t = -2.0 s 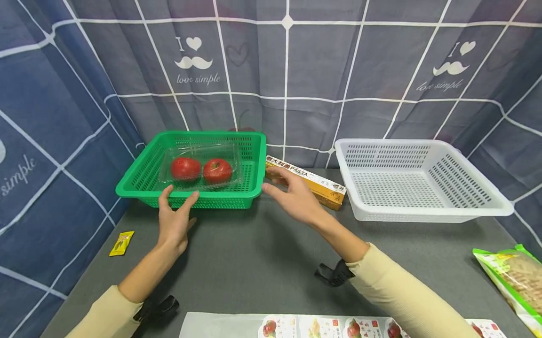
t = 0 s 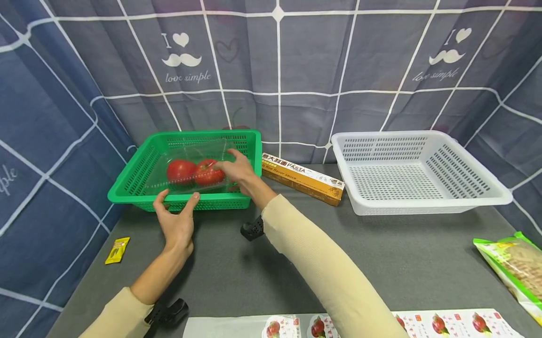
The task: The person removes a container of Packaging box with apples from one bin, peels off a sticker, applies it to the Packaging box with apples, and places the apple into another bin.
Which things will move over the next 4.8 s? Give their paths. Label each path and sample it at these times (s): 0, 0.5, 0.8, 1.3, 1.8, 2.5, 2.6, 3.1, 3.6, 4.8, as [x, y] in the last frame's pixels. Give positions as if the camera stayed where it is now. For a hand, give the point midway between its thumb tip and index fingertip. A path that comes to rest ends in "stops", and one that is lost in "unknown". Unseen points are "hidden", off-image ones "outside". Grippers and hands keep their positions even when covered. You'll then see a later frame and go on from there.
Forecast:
clear plastic box of apples: [193, 166] [194, 164] [196, 162] [204, 156] [219, 154] [266, 182] [273, 186] [298, 214] [306, 225] [307, 236]
right hand: [218, 155] [221, 152] [226, 150] [235, 144] [259, 147] [317, 179] [325, 183] [356, 210] [357, 222] [355, 234]

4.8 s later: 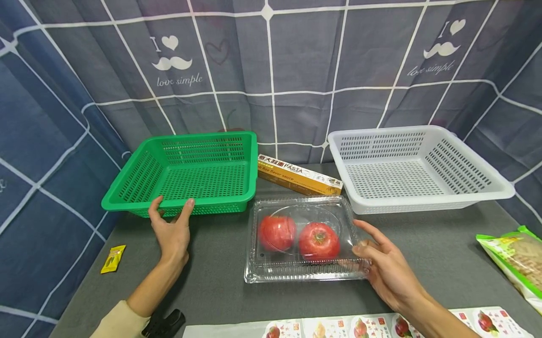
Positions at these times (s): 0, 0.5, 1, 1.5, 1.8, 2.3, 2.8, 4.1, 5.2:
left hand: [170, 198] [170, 198] [170, 197] [169, 197] [167, 198] [220, 243] [253, 316] outside outside
right hand: [354, 234] [352, 233] [353, 233] [354, 234] [366, 230] [319, 278] [282, 322] [270, 332] outside

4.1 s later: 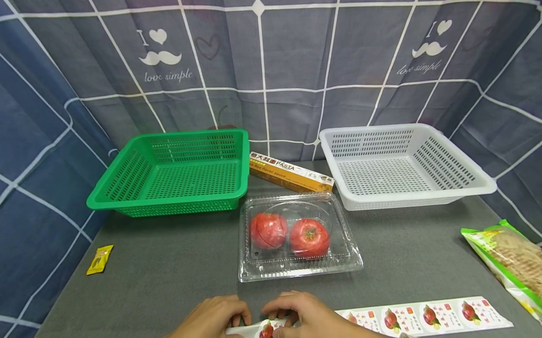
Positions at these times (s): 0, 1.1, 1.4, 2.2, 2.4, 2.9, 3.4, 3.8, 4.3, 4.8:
fruit label sticker: [271, 330] [278, 328] [279, 327] [280, 333] [283, 332] [286, 314] [305, 250] [298, 231] [292, 228] [292, 227]
long white strip of stickers: [349, 321] [349, 323] [350, 324] [354, 324] [367, 324] [329, 333] [343, 328] stops
left hand: outside outside outside [239, 335] [239, 334] [239, 335] [246, 319] [238, 270] [240, 244] [245, 238]
right hand: [262, 329] outside outside outside [282, 334] [292, 315] [312, 245] [305, 227] [299, 223] [297, 224]

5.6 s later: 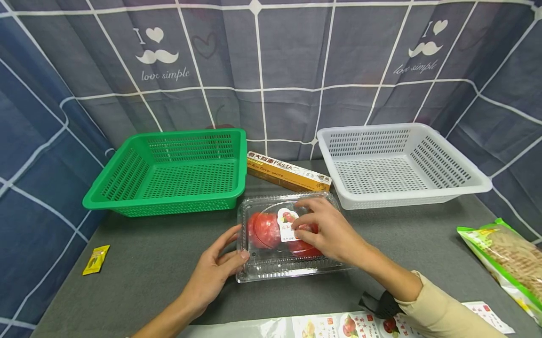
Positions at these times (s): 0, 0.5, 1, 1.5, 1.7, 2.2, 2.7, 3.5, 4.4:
right hand: [292, 233] [283, 228] [282, 224] [288, 224] [292, 229] [295, 235] [285, 225] [295, 220] [402, 184]

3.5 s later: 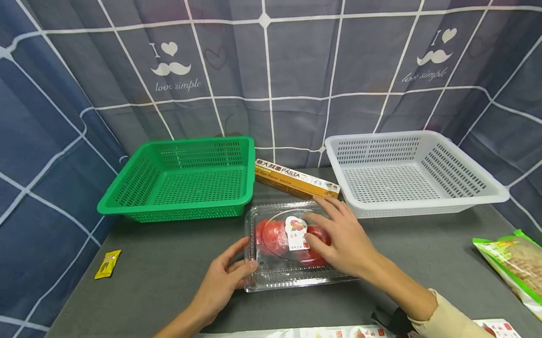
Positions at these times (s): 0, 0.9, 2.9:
clear plastic box of apples: [303, 244] [304, 241] [393, 166]
fruit label sticker: [296, 233] [297, 231] [381, 151]
left hand: [251, 252] [252, 246] [337, 163]
right hand: [303, 227] [412, 192] [411, 191]

